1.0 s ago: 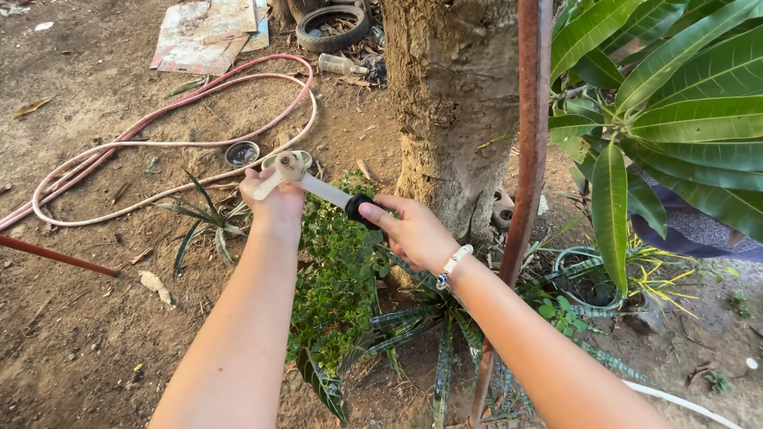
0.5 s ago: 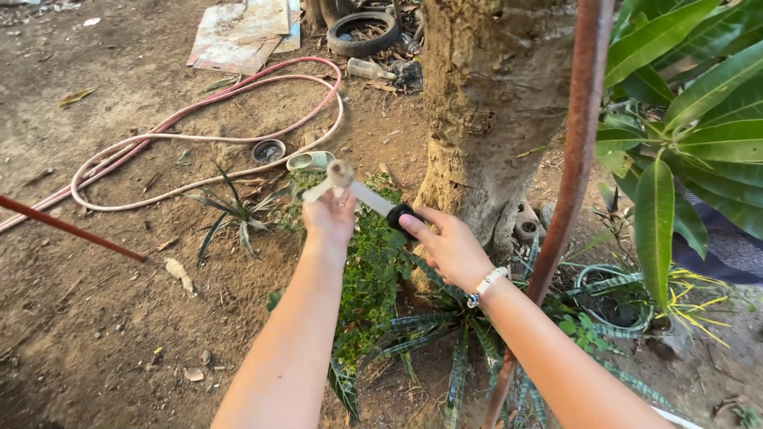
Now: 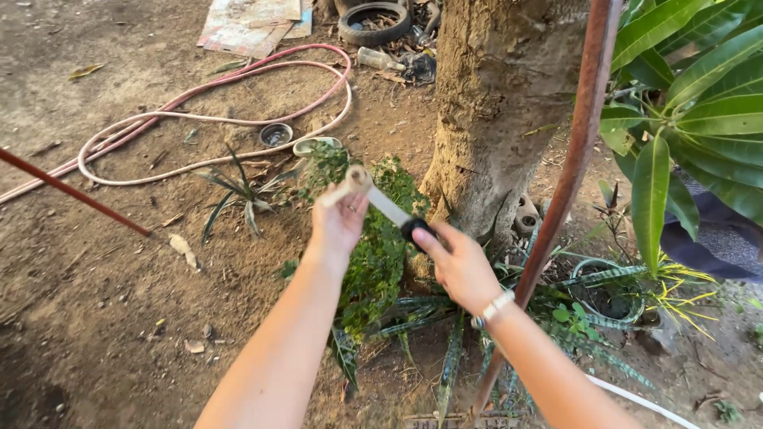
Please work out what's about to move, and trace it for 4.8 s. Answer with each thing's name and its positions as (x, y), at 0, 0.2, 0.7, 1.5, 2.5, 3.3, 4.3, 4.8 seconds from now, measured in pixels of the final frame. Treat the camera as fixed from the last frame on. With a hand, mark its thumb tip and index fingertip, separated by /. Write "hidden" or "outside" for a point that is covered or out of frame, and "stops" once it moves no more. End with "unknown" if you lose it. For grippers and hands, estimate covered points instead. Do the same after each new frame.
hose with white plastic tap nozzle: (389, 207) (398, 278) (279, 410) outside (66, 201) (118, 204) (266, 247) (322, 257)
left hand: (338, 181)/(350, 177) (356, 236)/(357, 229) (300, 317)/(325, 304) (79, 190)/(79, 189) (149, 186)/(158, 183) (161, 186)/(178, 189) (319, 215)/(332, 220) (359, 217)/(351, 222)
right hand: (418, 236)/(419, 231) (427, 311)/(430, 303) outside outside (57, 224)/(110, 234) (107, 225)/(154, 234) (250, 283)/(269, 290) (313, 297)/(320, 301)

